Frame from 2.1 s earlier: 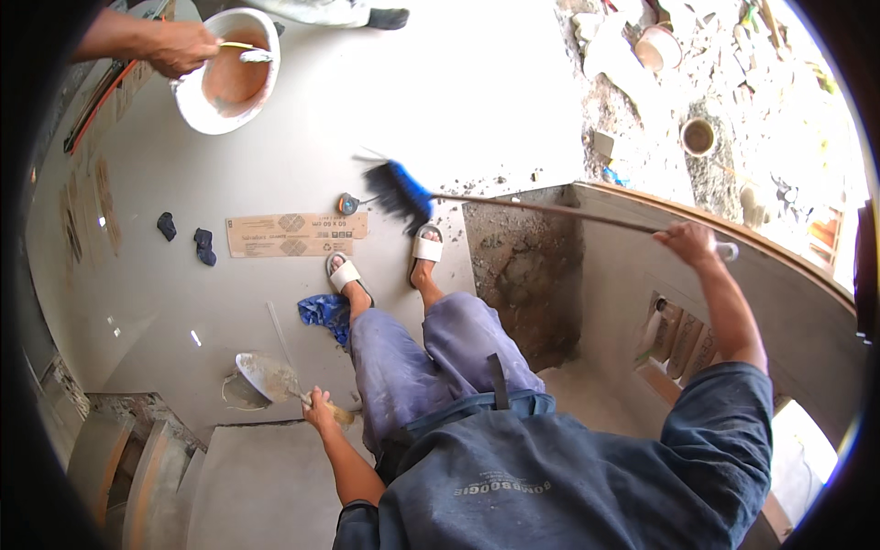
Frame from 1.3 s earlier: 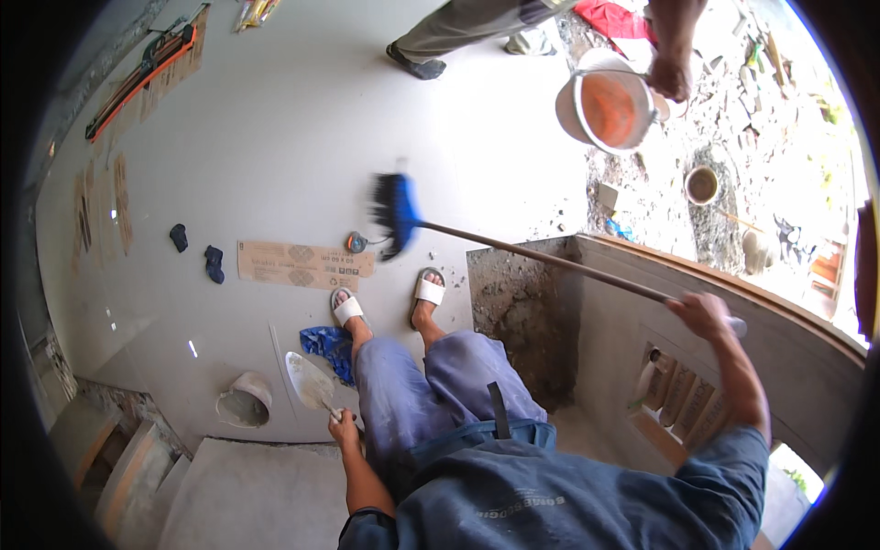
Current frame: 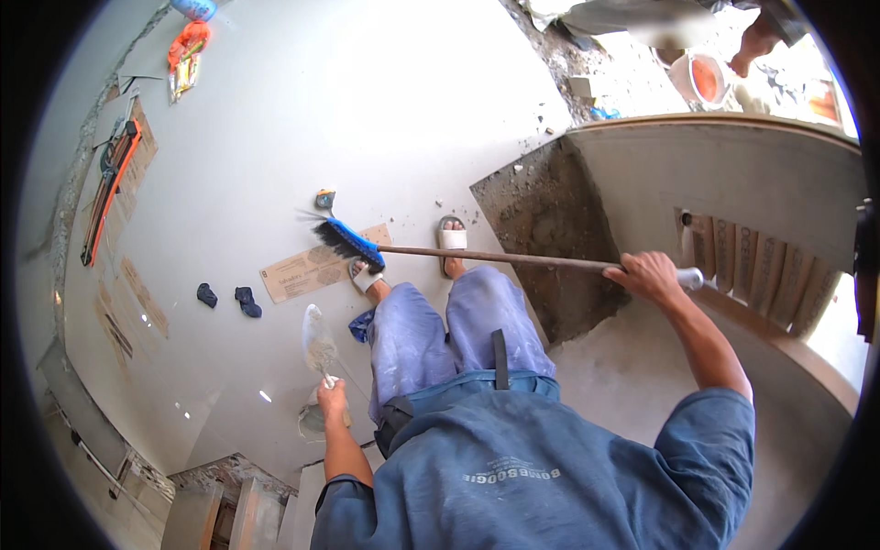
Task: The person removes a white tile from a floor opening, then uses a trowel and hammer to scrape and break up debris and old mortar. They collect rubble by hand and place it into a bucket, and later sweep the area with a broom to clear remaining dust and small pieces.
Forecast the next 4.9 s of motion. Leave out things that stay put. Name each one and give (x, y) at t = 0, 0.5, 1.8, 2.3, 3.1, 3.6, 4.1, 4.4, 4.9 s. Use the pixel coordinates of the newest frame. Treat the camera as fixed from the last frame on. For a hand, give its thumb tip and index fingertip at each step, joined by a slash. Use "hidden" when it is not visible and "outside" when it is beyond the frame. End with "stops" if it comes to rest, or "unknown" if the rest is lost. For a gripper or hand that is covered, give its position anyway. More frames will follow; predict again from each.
blue broom with long handle: (488, 257) (650, 110) (666, 134) (565, 150) (281, 306) (311, 273) (386, 256) (386, 256) hidden
trowel with wooden handle: (322, 351) (335, 421) (340, 401) (314, 382) (301, 398) (299, 376) (406, 247) (549, 259) (559, 296)
left hand: (339, 382)/(335, 381) (360, 443)/(360, 443) (363, 427)/(361, 426) (335, 412)/(334, 412) (329, 412)/(331, 413) (319, 393)/(325, 397) (413, 278)/(410, 276) (474, 244)/(460, 225) (446, 200)/(443, 178)
right hand: (614, 269)/(639, 271) (694, 149)/(713, 166) (709, 182)/(727, 196) (632, 232)/(646, 250) (337, 300)/(346, 296) (323, 272)/(327, 270) (424, 292)/(411, 292) (528, 286)/(521, 295) (527, 297)/(532, 304)

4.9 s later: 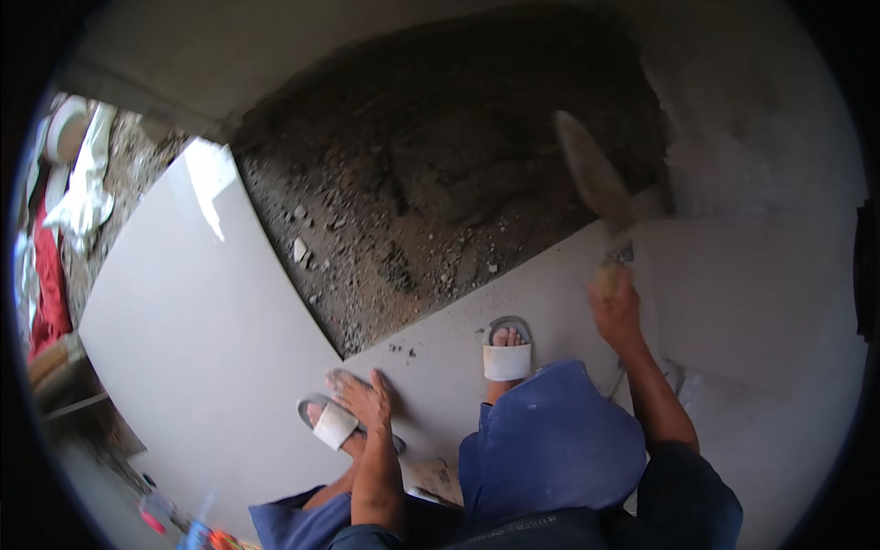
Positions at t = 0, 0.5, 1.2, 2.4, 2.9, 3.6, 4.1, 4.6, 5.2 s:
trowel with wooden handle: (605, 195) (538, 214) (474, 95) (528, 194) (501, 192) (533, 187) stops
small gray stone: hidden hidden hidden hidden hidden hidden hidden (570, 49) (511, 255)
left hand: (373, 373)/(336, 373) (349, 349)/(314, 350) (337, 346)/(306, 356) (336, 337)/(304, 345) (323, 339)/(294, 346) (422, 307)/(385, 294) (537, 143)/(522, 108) (534, 151)/(523, 111) (467, 84)/(453, 74)
right hand: (588, 280)/(604, 264) (561, 265)/(574, 255) (507, 114)/(520, 104) (528, 215)/(540, 221) (513, 233)/(529, 230) (540, 179)/(542, 183) (590, 73)/(590, 69) (568, 53)/(573, 47) (513, 255)/(514, 249)

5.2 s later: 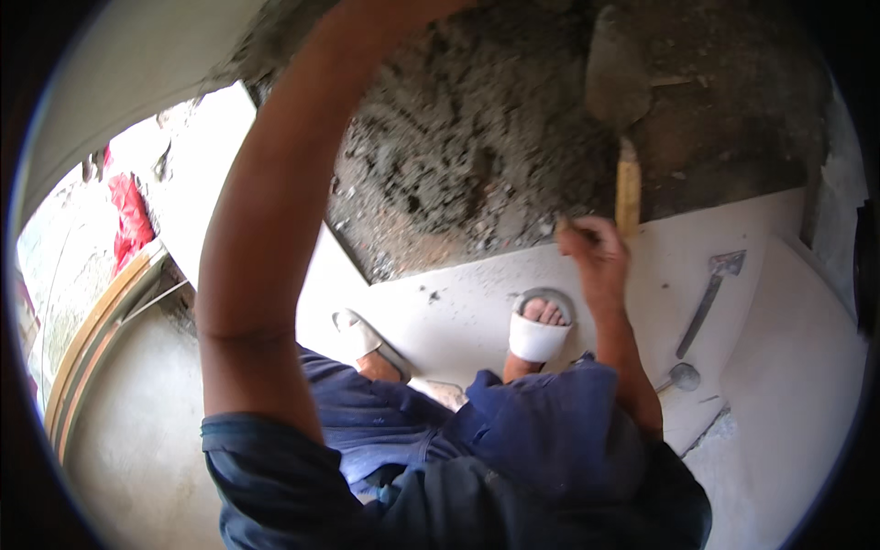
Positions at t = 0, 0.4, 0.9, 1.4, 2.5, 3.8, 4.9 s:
hatchet-style metal hammer: (710, 296) (710, 296) (710, 296) (725, 273) (446, 308) (400, 287) (386, 282)
small gray stone: (565, 228) (392, 256) (481, 245) hidden (378, 252) (369, 260) (374, 264)
left hand: outside (340, 262)/(334, 246) (383, 264)/(375, 247) (373, 264)/(378, 249) (378, 254)/(387, 245) (376, 255)/(370, 229) (368, 282)/(366, 241)
right hand: (566, 230)/(574, 219) (394, 264)/(399, 248) (473, 249)/(486, 226) (711, 294)/(721, 290) (447, 332)/(471, 331) (395, 308)/(415, 287) (387, 302)/(407, 281)

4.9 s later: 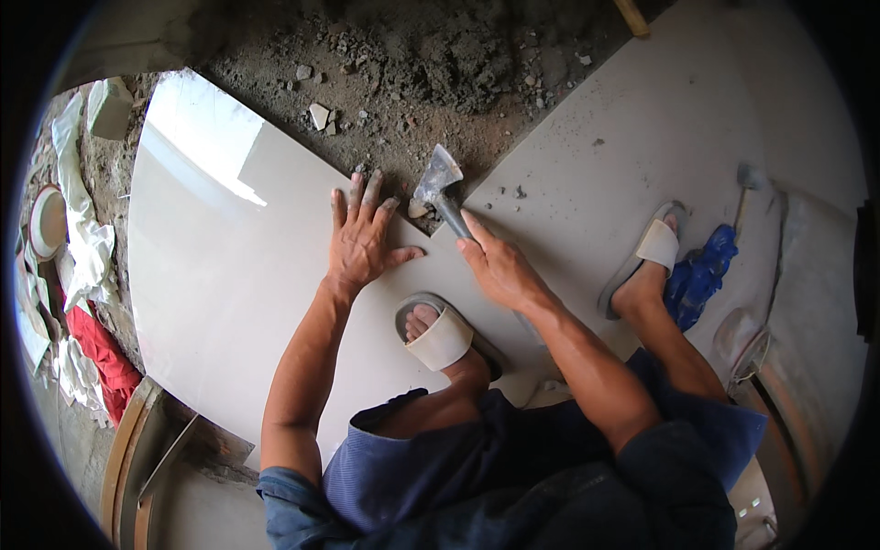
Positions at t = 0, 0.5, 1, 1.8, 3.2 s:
hatchet-style metal hammer: (451, 210) (465, 190) (531, 137) (528, 133) (439, 229)
right hand: (464, 243)/(471, 211) (479, 232)/(486, 196) (502, 212)/(515, 171) (482, 220)/(493, 182) (457, 252)/(458, 216)

